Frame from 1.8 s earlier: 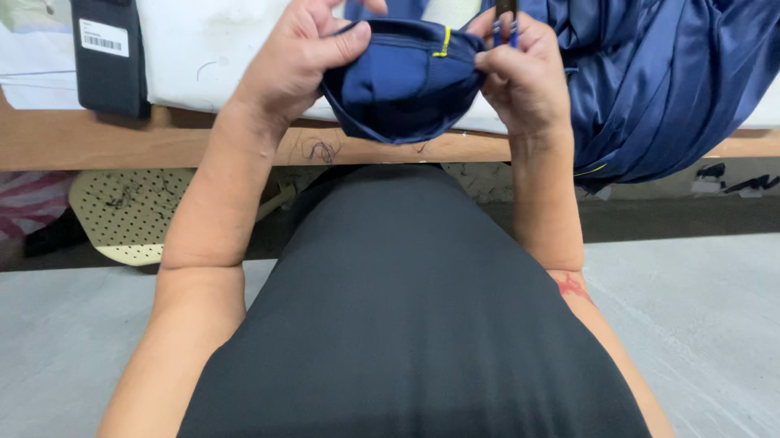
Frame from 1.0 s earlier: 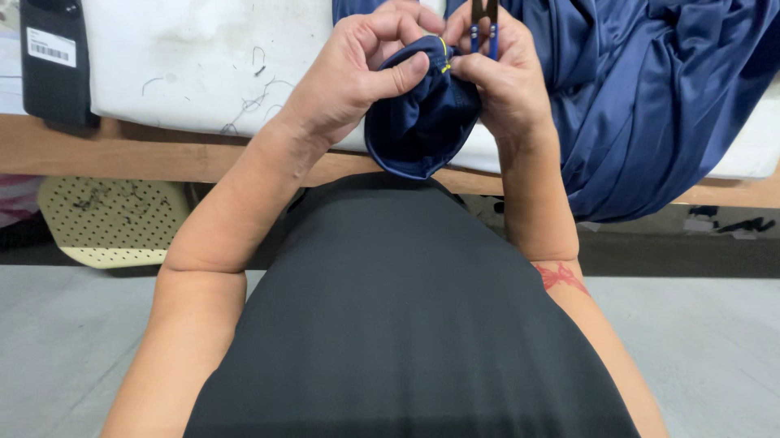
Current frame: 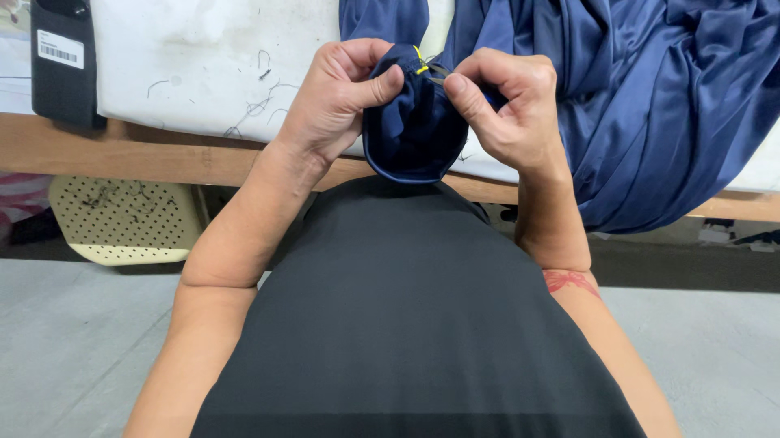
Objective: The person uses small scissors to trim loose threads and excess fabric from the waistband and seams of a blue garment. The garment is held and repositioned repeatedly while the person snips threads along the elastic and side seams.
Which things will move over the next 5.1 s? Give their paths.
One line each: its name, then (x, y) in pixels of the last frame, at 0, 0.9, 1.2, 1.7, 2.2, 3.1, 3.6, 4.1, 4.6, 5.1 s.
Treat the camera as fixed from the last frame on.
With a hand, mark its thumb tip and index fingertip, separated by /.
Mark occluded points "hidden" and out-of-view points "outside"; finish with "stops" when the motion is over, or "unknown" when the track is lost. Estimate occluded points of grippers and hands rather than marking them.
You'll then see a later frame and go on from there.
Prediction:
blue-handled thread snips: (448, 75) (457, 74) (451, 76) (455, 78) (458, 81) (557, 44) (504, 56) (507, 72) (458, 29) (486, 38)
navy satin garment with yellow stitch: (414, 119) (420, 127) (421, 131) (425, 131) (422, 131) (418, 108) (422, 85) (408, 81) (366, 71) (353, 63)
left hand: (403, 78)/(410, 68) (409, 68)/(423, 70) (413, 68)/(425, 74) (418, 72)/(430, 76) (419, 73)/(429, 75) (406, 60)/(412, 55) (422, 72)/(391, 36) (404, 81)/(395, 44) (358, 84)/(346, 40) (356, 81)/(356, 49)
right hand: (446, 75)/(457, 91) (439, 85)/(470, 81) (431, 86)/(472, 82) (434, 81)/(472, 86) (438, 91)/(475, 87) (499, 43)/(504, 48) (475, 64)/(485, 79) (442, 75)/(453, 60) (403, 33)/(414, 31) (428, 38)/(437, 58)

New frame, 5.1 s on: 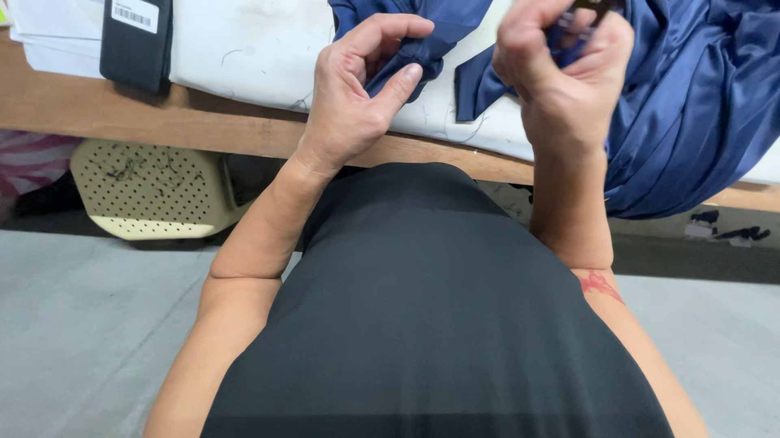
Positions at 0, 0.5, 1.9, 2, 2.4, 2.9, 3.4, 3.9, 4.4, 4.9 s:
blue-handled thread snips: (575, 27) (501, 70) (491, 35) (494, 38) (510, 9) outside (457, 41) (474, 43) (472, 26) (455, 40)
navy satin garment with yellow stitch: (420, 46) (423, 47) (427, 41) (430, 41) (428, 44) (434, 47) (424, 50) (419, 52) (412, 40) (402, 41)
left hand: (421, 66)/(427, 32) (422, 73)/(424, 5) (418, 40)/(407, 8) (424, 40)/outside (412, 46)/outside (440, 45)/(438, 11) (426, 45)/(418, 11) (436, 49)/(428, 13) (407, 44)/(390, 12) (415, 45)/(401, 14)
right hand: (512, 23)/(515, 45) (453, 61)/(472, 42) (457, 31)/(484, 32) (445, 43)/(479, 24) (464, 17)/(472, 25) (519, 4)/(509, 9) (458, 42)/(472, 52) (430, 32)/(454, 22) (462, 33)/(476, 36) (443, 40)/(465, 46)

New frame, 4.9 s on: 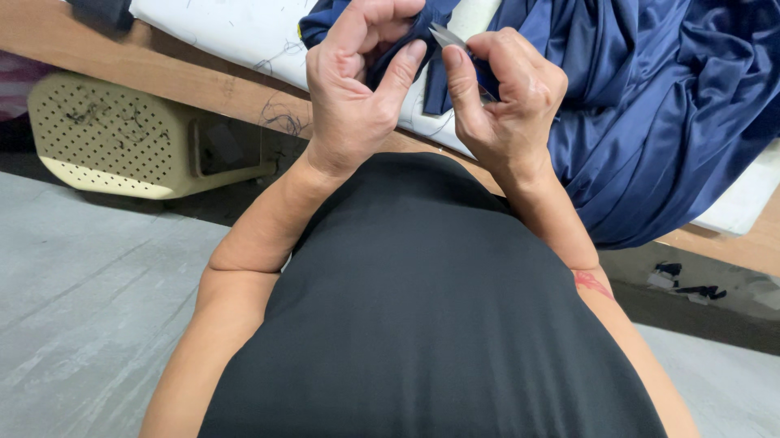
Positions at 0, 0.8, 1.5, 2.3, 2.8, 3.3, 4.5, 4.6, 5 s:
blue-handled thread snips: (461, 46) hidden hidden (489, 39) (484, 13) hidden (502, 36) (511, 32) (510, 39)
navy satin garment with yellow stitch: (412, 36) (414, 49) (409, 48) (419, 45) (422, 48) (438, 46) (419, 58) (447, 83) (434, 101)
left hand: (423, 44)/(416, 10) (426, 64)/(399, 7) (401, 59)/(392, 22) (410, 54)/(405, 18) (393, 45)/outside (405, 68)/(408, 17) (427, 109)/(460, 89) (423, 88)/(432, 40) (420, 69)/(426, 66)
right hand: (450, 44)/(469, 55) outside/(495, 26) outside/(594, 7) (452, 48)/(465, 28) (456, 11)/(456, 21) outside/(519, 32) (466, 39)/(465, 44) (483, 32)/(474, 47) (491, 39)/(481, 63)

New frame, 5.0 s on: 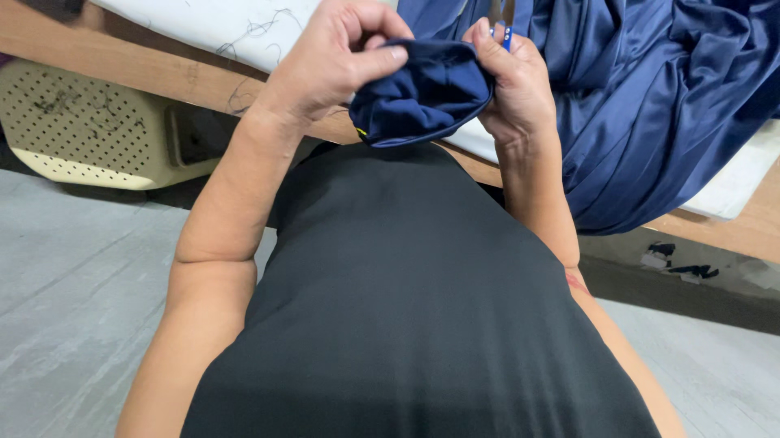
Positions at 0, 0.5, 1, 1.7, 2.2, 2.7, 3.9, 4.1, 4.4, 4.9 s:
blue-handled thread snips: (501, 22) (494, 25) (512, 22) (464, 28) (432, 32) (454, 36) (461, 36) (462, 34) (499, 35) (496, 16)
navy satin garment with yellow stitch: (422, 90) (421, 101) (416, 98) (401, 82) (403, 87) (408, 89) (413, 89) (418, 89) (414, 91) (405, 94)
left hand: (406, 57)/(412, 53) (420, 58)/(427, 67) (415, 49)/(422, 61) (388, 54)/(420, 31) (398, 49)/(423, 15) (399, 55)/(435, 22) (408, 56)/(439, 12) (421, 55)/(441, 7) (414, 55)/outside (422, 67)/(434, 2)
right hand: (481, 22)/(470, 48) (472, 23)/(461, 45) (450, 36)/(459, 39) outside/(483, 5) (446, 29)/(460, 43) (463, 34)/(481, 45) (473, 33)/(485, 46) (475, 32)/(491, 46) (479, 39)/(478, 29) (464, 37)/(464, 15)

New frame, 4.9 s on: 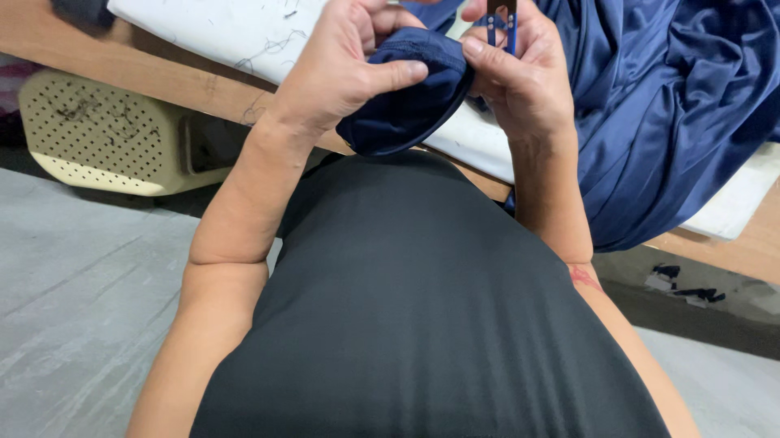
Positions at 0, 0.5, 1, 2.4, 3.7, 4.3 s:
blue-handled thread snips: (501, 24) (489, 51) (487, 59) (491, 42) (486, 54) hidden
navy satin garment with yellow stitch: (412, 97) (411, 98) (416, 98) (424, 96) (438, 87) (432, 61)
left hand: (429, 71)/(442, 10) (431, 68)/(434, 24) (429, 62)/(442, 15) unknown
right hand: (470, 43)/(470, 22) (436, 43)/(455, 49) (465, 68)/(490, 58) (509, 19)/(487, 46) (471, 46)/(500, 64) outside/(523, 20)

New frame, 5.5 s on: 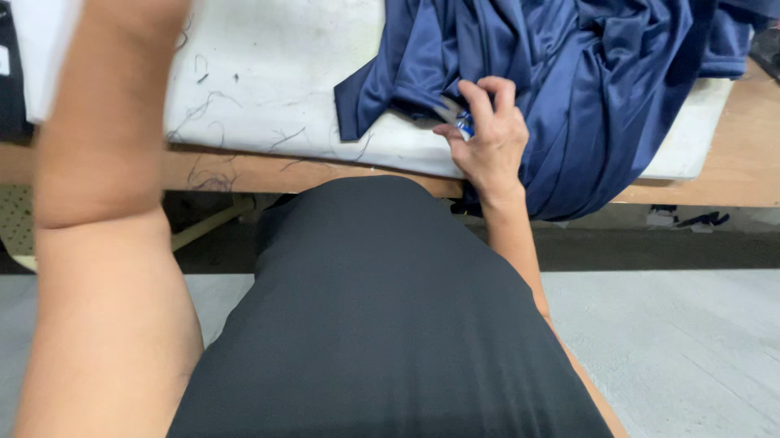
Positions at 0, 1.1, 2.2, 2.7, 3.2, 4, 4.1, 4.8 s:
blue-handled thread snips: (458, 118) (402, 82) (362, 136) (371, 123) (353, 119) (408, 95) (360, 119) (344, 125)
navy satin garment with yellow stitch: (424, 71) (346, 151) (320, 142) (318, 141) (320, 144) (324, 132) (320, 133) (310, 141)
right hand: (448, 120)/(465, 90) (385, 103)/(379, 85) (337, 117)/(346, 111) (351, 122)/(374, 116) (352, 121)/(369, 127) (366, 116)/(377, 104) (348, 130)/(370, 115) (328, 128)/(355, 129)

